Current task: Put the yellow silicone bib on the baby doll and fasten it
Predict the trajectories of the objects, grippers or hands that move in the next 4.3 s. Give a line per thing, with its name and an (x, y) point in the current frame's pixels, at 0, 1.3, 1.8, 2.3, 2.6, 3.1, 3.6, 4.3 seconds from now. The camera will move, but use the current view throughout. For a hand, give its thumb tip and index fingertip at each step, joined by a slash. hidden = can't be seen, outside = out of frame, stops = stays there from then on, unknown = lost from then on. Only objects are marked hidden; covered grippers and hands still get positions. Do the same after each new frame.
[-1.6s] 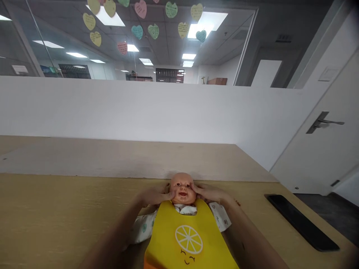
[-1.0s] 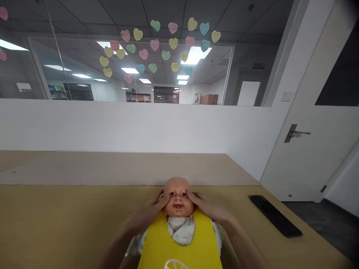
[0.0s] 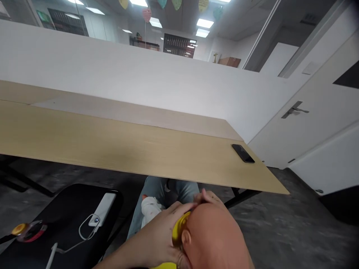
baby doll: (205, 235) (192, 250) (191, 249) (191, 249) (191, 248) (189, 245) (184, 238) (184, 225)
yellow silicone bib: (178, 232) (168, 236) (167, 235) (167, 235) (166, 238) (171, 240) (170, 239) (155, 233)
left hand: outside/(196, 205) (183, 226)/(183, 215) (183, 225)/(184, 215) (182, 226)/(185, 214) (181, 230)/(185, 209) (178, 252)/(185, 207) (169, 229)/(182, 201) (167, 206)/(175, 199)
right hand: (206, 191)/(198, 204) (180, 211)/(184, 216) (182, 208)/(186, 213) (182, 208)/(186, 213) (187, 200)/(191, 208) (184, 198)/(187, 204) (189, 192)/(189, 197) (201, 232)/(194, 196)

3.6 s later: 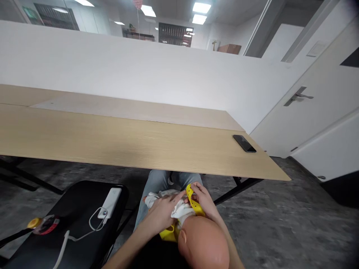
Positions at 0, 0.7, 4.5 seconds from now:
baby doll: (188, 226) (187, 214) (183, 150)
yellow silicone bib: (175, 228) (160, 223) (184, 146)
left hand: (173, 219)/(185, 192) (170, 197)/(178, 191) (177, 128)/(176, 130)
right hand: (191, 184)/(192, 188) (203, 220)/(196, 187) (200, 132)/(199, 136)

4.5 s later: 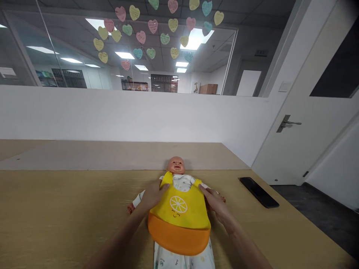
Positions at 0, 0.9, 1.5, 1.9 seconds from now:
baby doll: (178, 213) (179, 200) stops
yellow silicone bib: (178, 213) (178, 201) (179, 202) (179, 199)
left hand: (166, 184)/(165, 186) (164, 176)/(162, 171) (170, 174)/(172, 174) (173, 173)/(174, 174)
right hand: (198, 187)/(197, 190) (193, 171)/(193, 169) (188, 175)/(183, 174) (192, 164)/(188, 161)

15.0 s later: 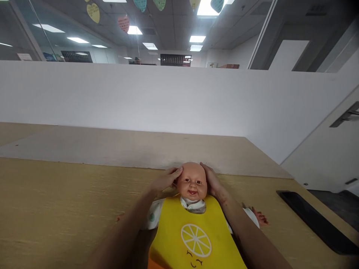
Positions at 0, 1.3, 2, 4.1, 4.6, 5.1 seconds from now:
baby doll: (194, 220) (192, 219) (192, 220) (192, 232) outside hidden
yellow silicone bib: (195, 243) (195, 243) (195, 243) (193, 245) outside hidden
right hand: (200, 164)/(195, 167) (198, 165)/(195, 172) (202, 164)/(200, 169) (202, 198)/(204, 199) (215, 241)/(215, 221) unknown

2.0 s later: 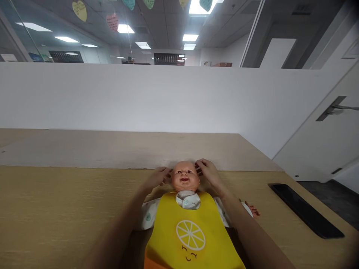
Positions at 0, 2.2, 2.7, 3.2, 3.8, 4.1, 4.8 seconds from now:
baby doll: (188, 217) (188, 228) outside hidden hidden hidden hidden
yellow silicone bib: (191, 239) (189, 241) outside hidden hidden hidden hidden
left hand: (172, 167)/(173, 175) (185, 196)/(179, 200) (175, 240)/(174, 218) unknown
right hand: (197, 161)/(196, 166) (198, 195)/(200, 195) (209, 234)/(209, 216) unknown

